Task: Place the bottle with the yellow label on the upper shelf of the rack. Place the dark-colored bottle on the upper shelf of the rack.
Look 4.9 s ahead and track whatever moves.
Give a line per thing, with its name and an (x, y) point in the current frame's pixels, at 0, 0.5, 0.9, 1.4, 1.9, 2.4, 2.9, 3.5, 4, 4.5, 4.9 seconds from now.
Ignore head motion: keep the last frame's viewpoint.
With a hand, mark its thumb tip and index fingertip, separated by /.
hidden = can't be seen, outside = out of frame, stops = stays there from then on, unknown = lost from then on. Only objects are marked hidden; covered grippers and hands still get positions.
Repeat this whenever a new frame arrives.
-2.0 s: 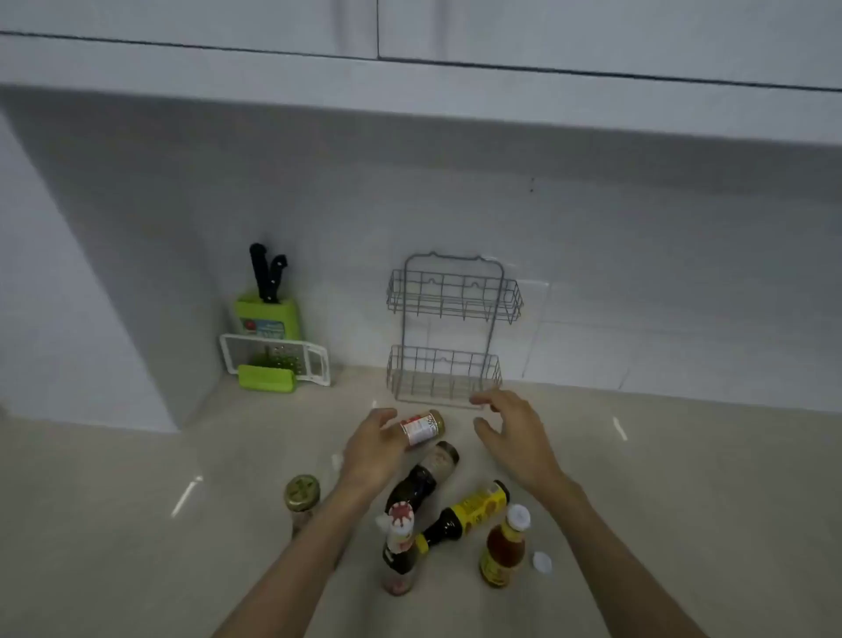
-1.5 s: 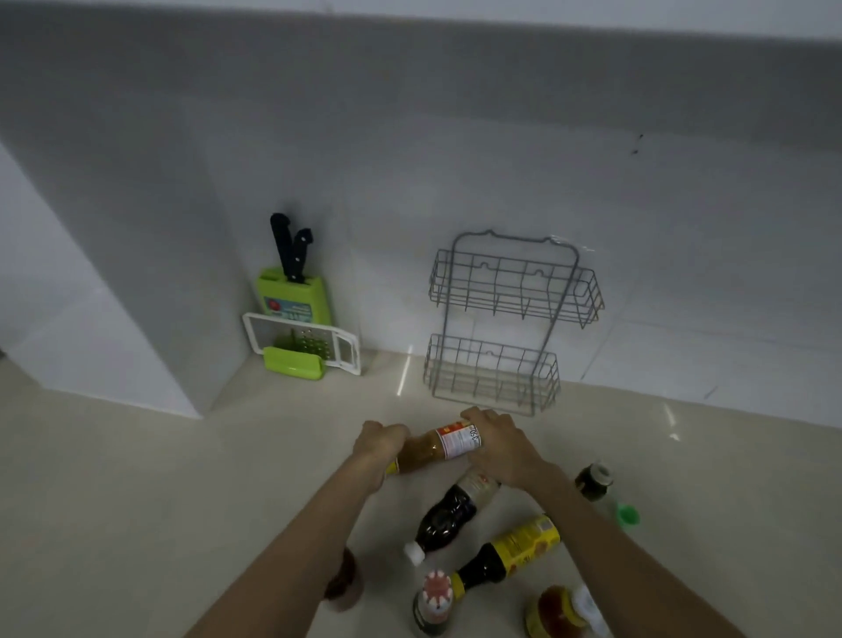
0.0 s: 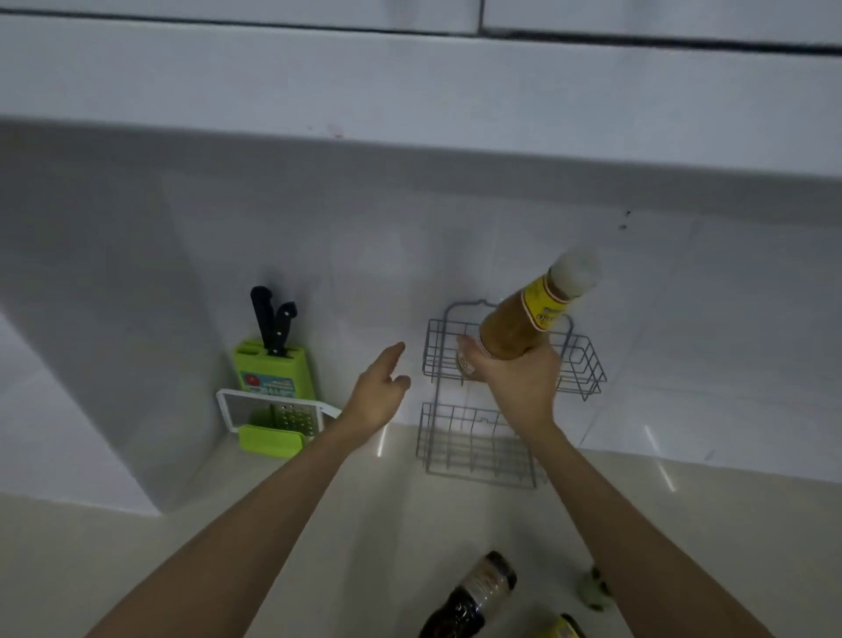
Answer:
tall amber sauce bottle with yellow neck label: (513, 326) (470, 304) (448, 306) stops
dark sauce bottle with white cap and beige label: (464, 606) (464, 606) (464, 606) (464, 606) (457, 611) (466, 582) (492, 513) (530, 315) (499, 304) (494, 325) (490, 325)
left hand: (402, 381)/(403, 344) (417, 401)/(419, 354) (417, 403)/(423, 352) (421, 402)/(410, 367) (445, 606)/(426, 594) (421, 594)/(431, 547) (467, 456)/(508, 453) (453, 362)/(425, 302) (461, 373)/(437, 305) (454, 377)/(435, 305) (451, 382)/(433, 307)
right hand: (461, 345)/(493, 335) (432, 315)/(468, 299) (415, 316)/(447, 306) (448, 333)/(469, 314) (506, 589)/(469, 549) (506, 607)/(489, 556) (483, 577)/(483, 505) (492, 351)/(510, 310) (478, 335)/(487, 297) (476, 347)/(479, 315) (466, 323)/(481, 318)

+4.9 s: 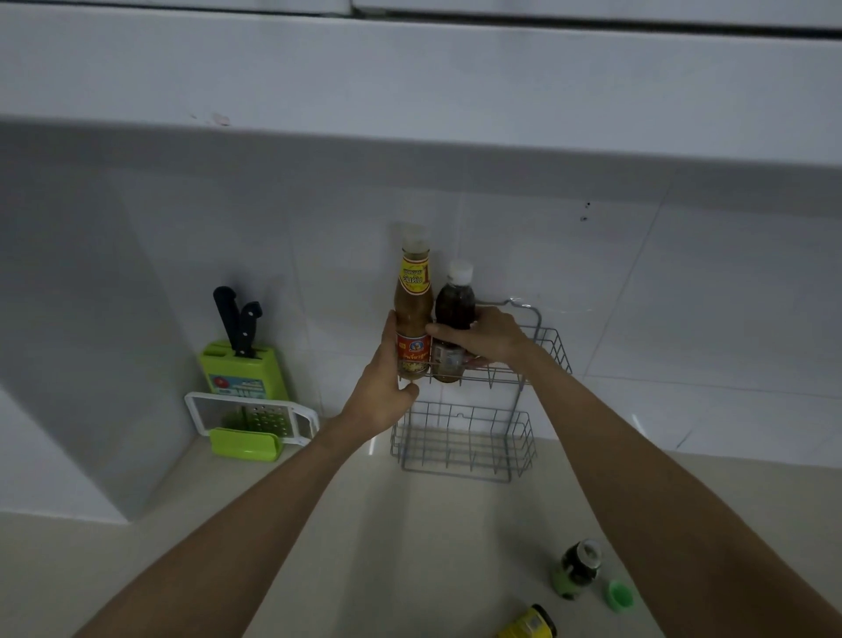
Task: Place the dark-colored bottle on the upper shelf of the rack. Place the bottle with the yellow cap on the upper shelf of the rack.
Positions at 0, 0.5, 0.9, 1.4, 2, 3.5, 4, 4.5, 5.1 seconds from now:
Maggi bottle with yellow cap: (526, 626) (526, 626) (526, 626) (526, 626) (526, 626) (538, 354) (488, 329) stops
left hand: (416, 383)/(396, 308) (415, 386)/(396, 308) (412, 389)/(395, 309) (414, 387)/(394, 308) (444, 532)/(452, 495) (421, 357)/(394, 326) (438, 370)/(412, 328) (404, 397)/(398, 356) outside
right hand: (429, 324)/(448, 318) (434, 330)/(449, 327) (422, 332)/(453, 330) (432, 335)/(457, 336) (515, 490)/(500, 462) (505, 392)/(526, 338) (477, 360)/(487, 325) (488, 365)/(513, 328) outside

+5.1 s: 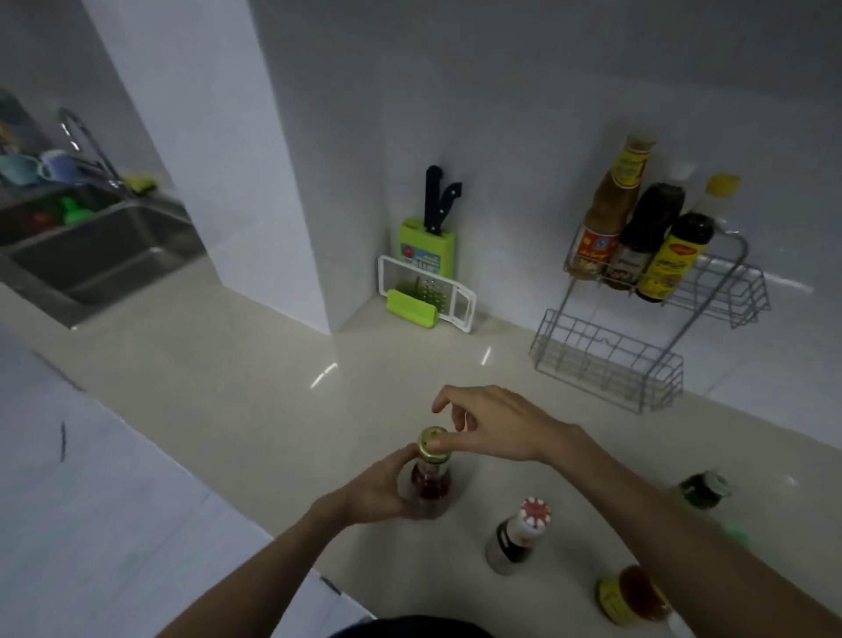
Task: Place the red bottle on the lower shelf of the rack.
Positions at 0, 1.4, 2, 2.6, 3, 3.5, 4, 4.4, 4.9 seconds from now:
red sauce bottle with gold cap: (430, 474) (438, 426) (450, 411) (456, 412) (466, 418) (465, 416) (494, 380) (542, 334) (587, 308)
left hand: (428, 513)/(440, 453) (446, 435)/(469, 434) (462, 426)/(479, 420) (472, 431)/(486, 425) (478, 435)/(492, 431) (480, 436)/(488, 429) (524, 389)/(510, 368) (529, 405)/(516, 367) (524, 358)/(527, 321)
right hand: (429, 444)/(436, 415) (510, 340)/(475, 318) (486, 326)/(474, 298) (491, 334)/(484, 315) (488, 341)/(511, 328) (489, 346)/(508, 338) (510, 310)/(523, 329) (551, 265)/(561, 273) (571, 321)/(596, 313)

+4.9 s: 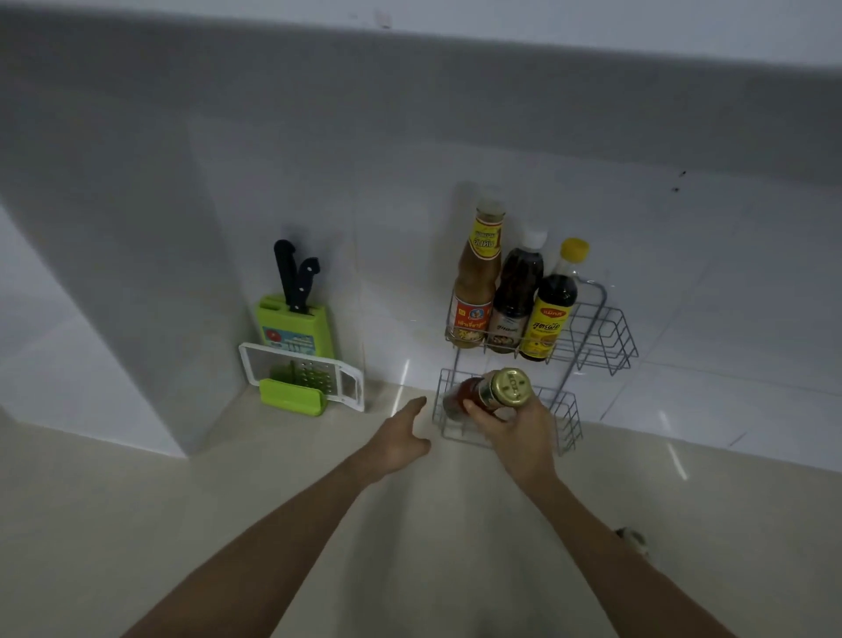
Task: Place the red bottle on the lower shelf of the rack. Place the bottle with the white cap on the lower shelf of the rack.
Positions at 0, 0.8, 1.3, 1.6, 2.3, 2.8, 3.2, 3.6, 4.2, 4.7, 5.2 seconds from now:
red sauce bottle with gold cap: (476, 396) (462, 386) (461, 387) stops
dark oyster sauce bottle with red-and-white cap: hidden hidden hidden hidden hidden outside outside (451, 610) (462, 567) (455, 618) (449, 598)
left hand: (424, 448)/(422, 398) (423, 439)/(441, 406) (422, 440)/(438, 404) (422, 438)/(442, 402) (412, 484)/(416, 445) outside outside (471, 605)/(484, 583) (506, 537)/(491, 537) (493, 602)/(492, 601) (486, 582)/(483, 585)
right hand: (464, 406)/(487, 389) (450, 385)/(468, 374) (448, 385)/(466, 369) (442, 384)/(460, 368) (465, 427)/(472, 397) outside/(439, 632) outside/(448, 606) (488, 477)/(453, 462) (493, 443)/(531, 468) (513, 486)/(475, 469) (498, 495)/(480, 463)

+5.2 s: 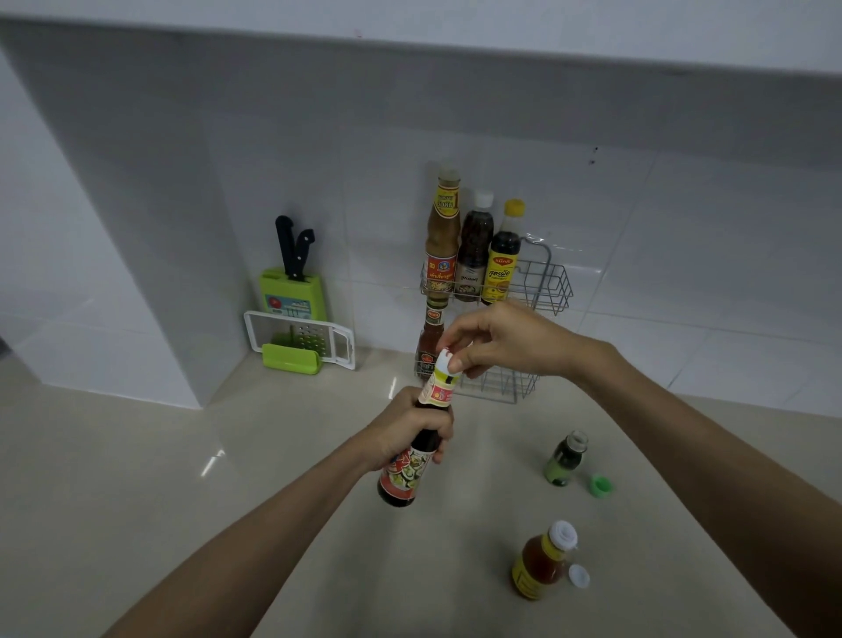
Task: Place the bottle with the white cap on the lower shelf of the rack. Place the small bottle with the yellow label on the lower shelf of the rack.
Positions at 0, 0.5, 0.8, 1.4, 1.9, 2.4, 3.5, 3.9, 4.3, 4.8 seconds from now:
dark oyster sauce bottle with red-and-white cap: (418, 435) (420, 443) (402, 452) (415, 422) (448, 370) (475, 336) (456, 347) stops
small white bottle cap: (579, 575) (579, 575) (579, 575) (579, 575) (579, 575) (579, 575) (579, 575) (579, 575) (579, 575) (554, 504)
left hand: (447, 436)/(445, 438) (446, 443)/(449, 444) (430, 458)/(427, 456) (446, 410)/(437, 412) (451, 430)/(439, 395) (425, 376)/(411, 337) (430, 372)/(426, 337) (419, 384)/(414, 348) (485, 504)/(502, 455) (568, 588)/(569, 559)
right hand: (451, 364)/(440, 348) (453, 346)/(471, 357) (430, 367)/(456, 383) (414, 356)/(432, 369) (432, 341)/(445, 336) (463, 340)/(480, 333) (448, 344)/(461, 337) (479, 356)/(482, 337) (573, 484)/(547, 461) (580, 587)/(569, 587)

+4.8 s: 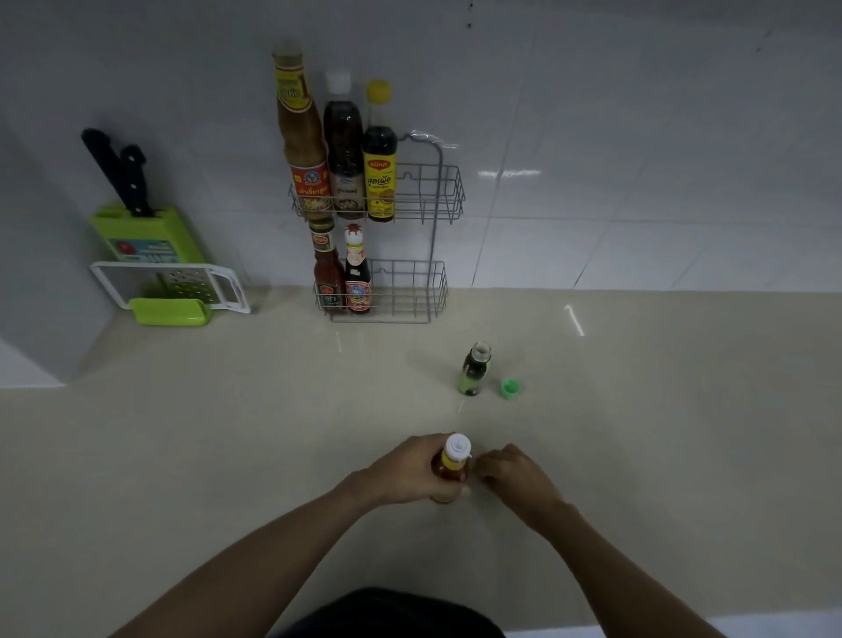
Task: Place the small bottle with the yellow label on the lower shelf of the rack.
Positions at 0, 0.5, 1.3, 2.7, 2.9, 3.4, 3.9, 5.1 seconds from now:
small orange sauce bottle with yellow label: (449, 470) (407, 410) (346, 396) (321, 391) stops
small white bottle cap: (457, 415) (417, 343) hidden (339, 322) (338, 320) (336, 324) stops
left hand: (467, 491)/(470, 464) (432, 397)/(428, 401) (372, 390)/(366, 389) (340, 384)/(338, 385) (340, 381)/(337, 380) (342, 381)/(338, 385) (337, 382)/(334, 386) (335, 386)/(331, 388)
right hand: (489, 482)/(480, 484) (421, 340)/(414, 338) (341, 295)/(389, 323) (326, 345)/(327, 321) (331, 337)/(323, 317) (311, 340)/(342, 326) (321, 344)/(326, 326) (316, 347)/(317, 325)

